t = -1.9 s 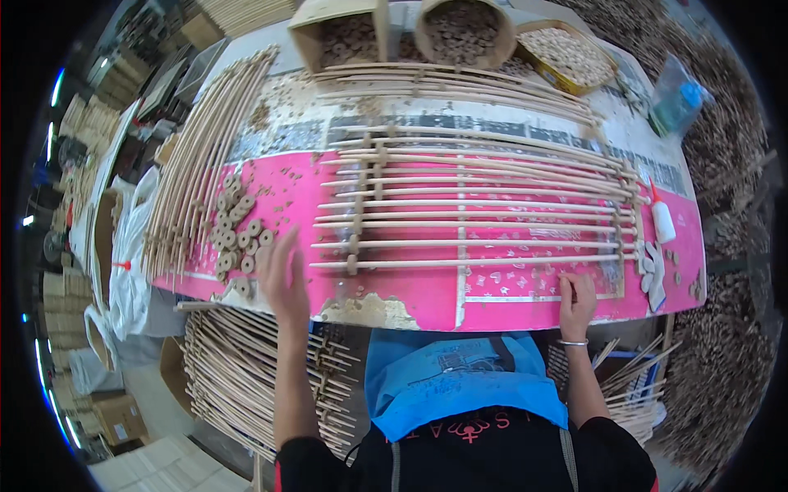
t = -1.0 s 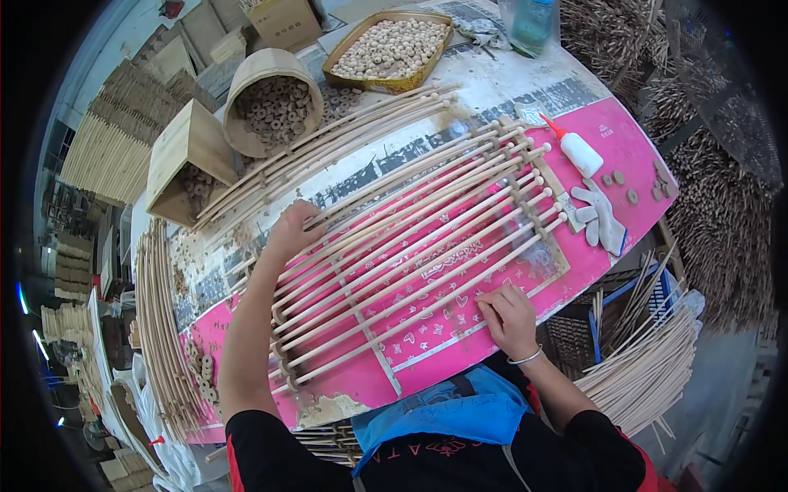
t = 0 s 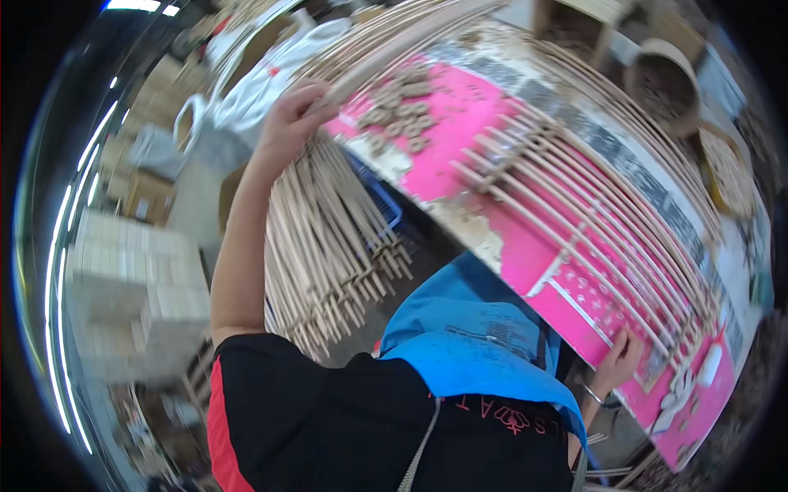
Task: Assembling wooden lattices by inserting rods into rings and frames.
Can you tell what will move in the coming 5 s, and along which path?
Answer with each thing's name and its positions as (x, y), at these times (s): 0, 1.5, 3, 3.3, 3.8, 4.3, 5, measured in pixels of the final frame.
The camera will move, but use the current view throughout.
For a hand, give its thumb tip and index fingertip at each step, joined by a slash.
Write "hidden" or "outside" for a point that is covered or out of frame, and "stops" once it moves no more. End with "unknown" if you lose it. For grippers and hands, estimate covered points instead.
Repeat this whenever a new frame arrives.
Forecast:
two-rod wooden lattice: (622, 200) (622, 200) (626, 205) (590, 108) (227, 186) (279, 255) hidden
left hand: (340, 115)/(338, 105) (359, 193)/(362, 183) (595, 153)/(598, 148) (506, 91)/(513, 85) (231, 251)/(229, 246) (285, 288)/(282, 290) (380, 201)/(384, 191)
right hand: (624, 331)/(625, 330) (619, 335)/(620, 335) (609, 330)/(612, 331) (610, 327)/(613, 328) (631, 327)/(635, 324) (643, 333)/(647, 330) (620, 334)/(620, 333)

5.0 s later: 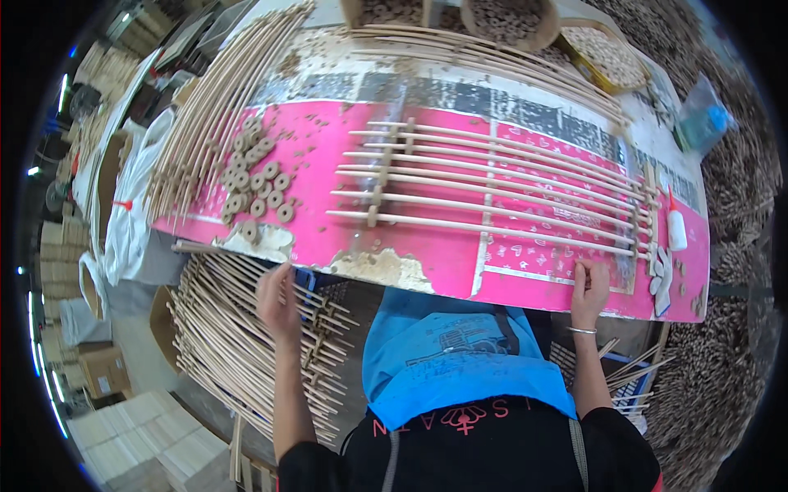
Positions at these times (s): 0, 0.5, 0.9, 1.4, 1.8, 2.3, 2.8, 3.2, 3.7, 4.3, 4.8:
two-rod wooden lattice: (505, 149) (527, 163) (527, 161) (530, 167) (529, 149) (245, 77) (134, 369) (215, 386) hidden hidden hidden
two-rod wooden lattice: (499, 182) (499, 182) (499, 182) (499, 182) (499, 182) (499, 182) (499, 182) (499, 182) (499, 182) (499, 182) (527, 186)
left hand: (289, 279)/(287, 267) (467, 157)/(473, 141) (464, 164)/(470, 138) (464, 164)/(470, 141) (462, 156)/(469, 132) (204, 226)/(188, 181) (196, 420)/(181, 416) (248, 407)/(236, 411) (263, 391)/(251, 397) (271, 320)/(270, 312) (454, 189)/(463, 172)
right hand: (582, 266)/(582, 265) (578, 271)/(579, 269) (572, 271)/(576, 269) (571, 272)/(575, 269) (570, 271)/(574, 269) (573, 266)/(576, 266) (587, 253)/(590, 247) (594, 246)/(595, 239) (609, 253)/(611, 247) (584, 264)/(585, 262) (580, 269)/(582, 268)

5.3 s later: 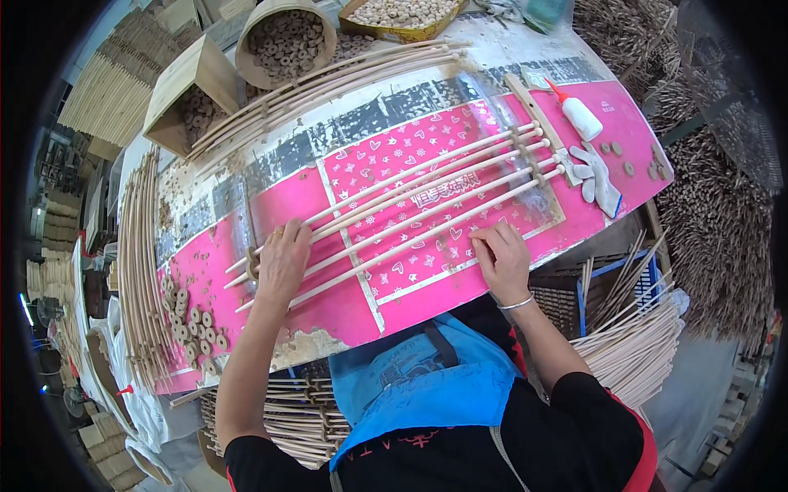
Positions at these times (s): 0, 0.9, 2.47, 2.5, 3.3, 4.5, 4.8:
two-rod wooden lattice: (392, 189) (184, 487) hidden hidden hidden hidden hidden
two-rod wooden lattice: (404, 230) (404, 230) (404, 230) (404, 230) (401, 231) outside hidden
left hand: (304, 248)/(305, 232) outside (285, 390)/(275, 384) (301, 367)/(290, 357) (332, 280)/(327, 273) outside outside
right hand: (478, 240)/(479, 237) (488, 217)/(487, 209) (490, 222)/(489, 220) (488, 224)/(487, 222) (477, 237)/(479, 235) (446, 189)/(447, 182) (494, 171)/(495, 157)

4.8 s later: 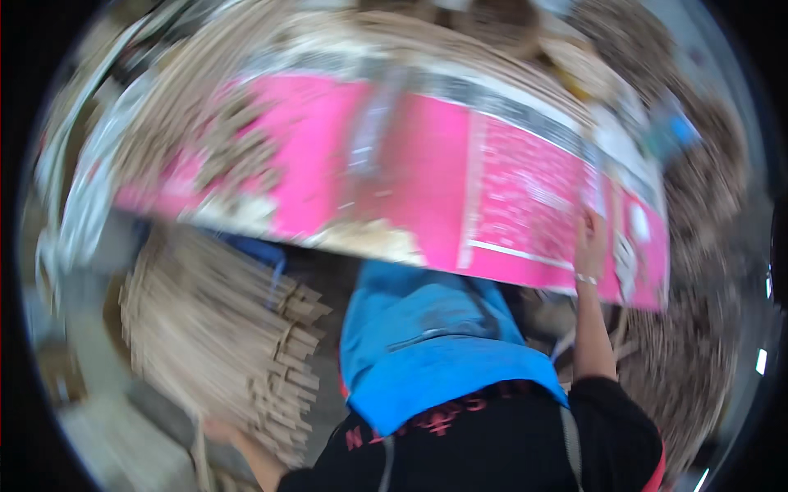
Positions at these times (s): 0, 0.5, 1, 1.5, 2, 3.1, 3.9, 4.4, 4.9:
white work glove: (625, 263) (632, 272) (589, 219) (593, 161) (588, 271) (370, 123) (635, 279) stops
bunch of ball-tipped wooden rods: (474, 52) (474, 52) (474, 52) (474, 52) (474, 52) (474, 52) (490, 75) (488, 83) (482, 81)
left hand: (206, 414)/(206, 415) (211, 304)/(207, 291) (426, 244)/(441, 231) (423, 246)/(445, 232) (437, 249)/(452, 232) (325, 201)/(322, 183) (453, 70)/(471, 33) (449, 73)/(458, 51) (414, 49)/(431, 38)
right hand: (585, 223)/(590, 215) (626, 286)/(635, 277) (583, 228)/(590, 220) (590, 176)/(595, 175) (585, 277)/(591, 270) (373, 142)/(375, 138) (636, 290)/(645, 280) (625, 284)/(628, 277) (593, 248)/(596, 242)

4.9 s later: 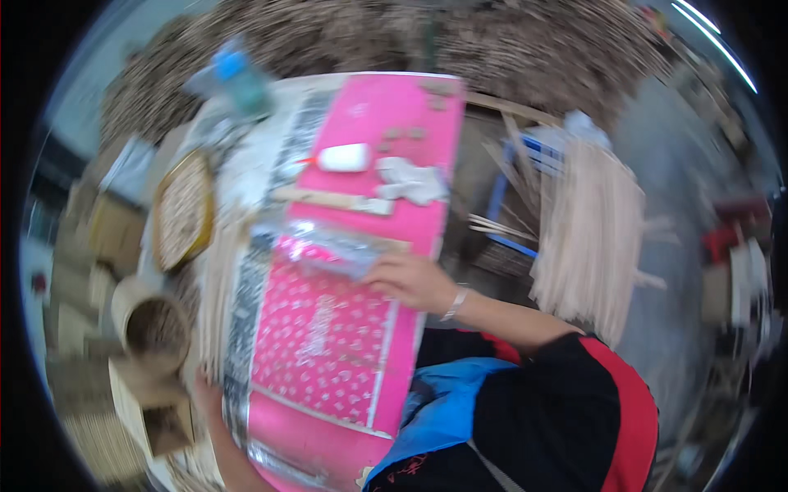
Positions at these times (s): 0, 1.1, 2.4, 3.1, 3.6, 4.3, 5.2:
bunch of ball-tipped wooden rods: (218, 314) (336, 336) (331, 333) (325, 336) (328, 335) (330, 336) (321, 323)
left hand: (206, 402)/(191, 385) (317, 418)/(307, 402) (305, 410)/(296, 394) (288, 398)/(273, 375) (272, 390)/(267, 375) (276, 394)/(271, 377) (285, 377)/(275, 358)
right hand: (364, 298)/(356, 290) (366, 323)/(343, 315) (361, 335)/(351, 334) (340, 289)/(327, 282) (334, 282)/(324, 276) (330, 224)/(327, 225) (374, 249)/(372, 241)

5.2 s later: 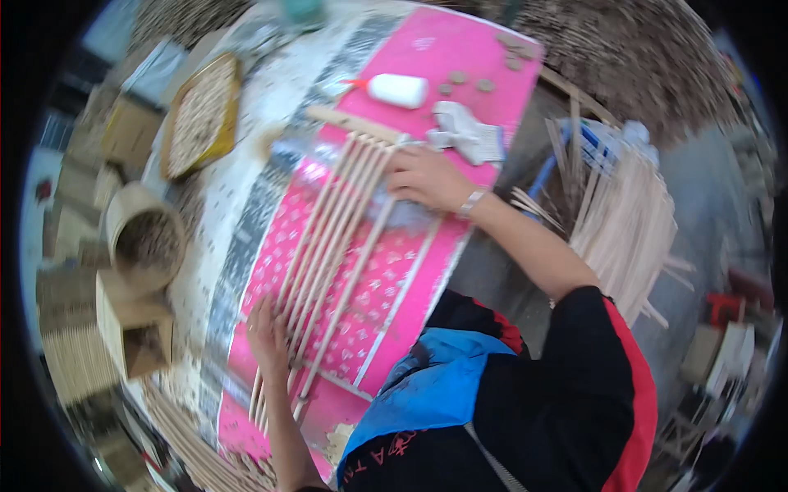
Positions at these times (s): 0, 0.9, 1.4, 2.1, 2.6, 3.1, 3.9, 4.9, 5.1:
bunch of ball-tipped wooden rods: (324, 264) (285, 263) (281, 268) (306, 261) stops
bunch of plain wooden rods: hidden (590, 227) (585, 219) (629, 163) (346, 248) (282, 375) (316, 122) (312, 179) (313, 182)
left hand: (277, 318)/(270, 297) (270, 326)/(251, 308) (263, 339)/(246, 324) (361, 262)/(339, 207) (403, 277)/(370, 189) (321, 370)/(322, 355) (220, 205)/(204, 195) (214, 244)/(203, 243) (218, 248)/(209, 246)
right hand: (398, 200)/(397, 191) (576, 227)/(591, 235) (576, 221)/(584, 229) (616, 204)/(596, 175) (362, 362)/(342, 343) (461, 331)/(441, 311) (444, 239)/(437, 228) (447, 265)/(439, 254) (445, 266)/(437, 254)

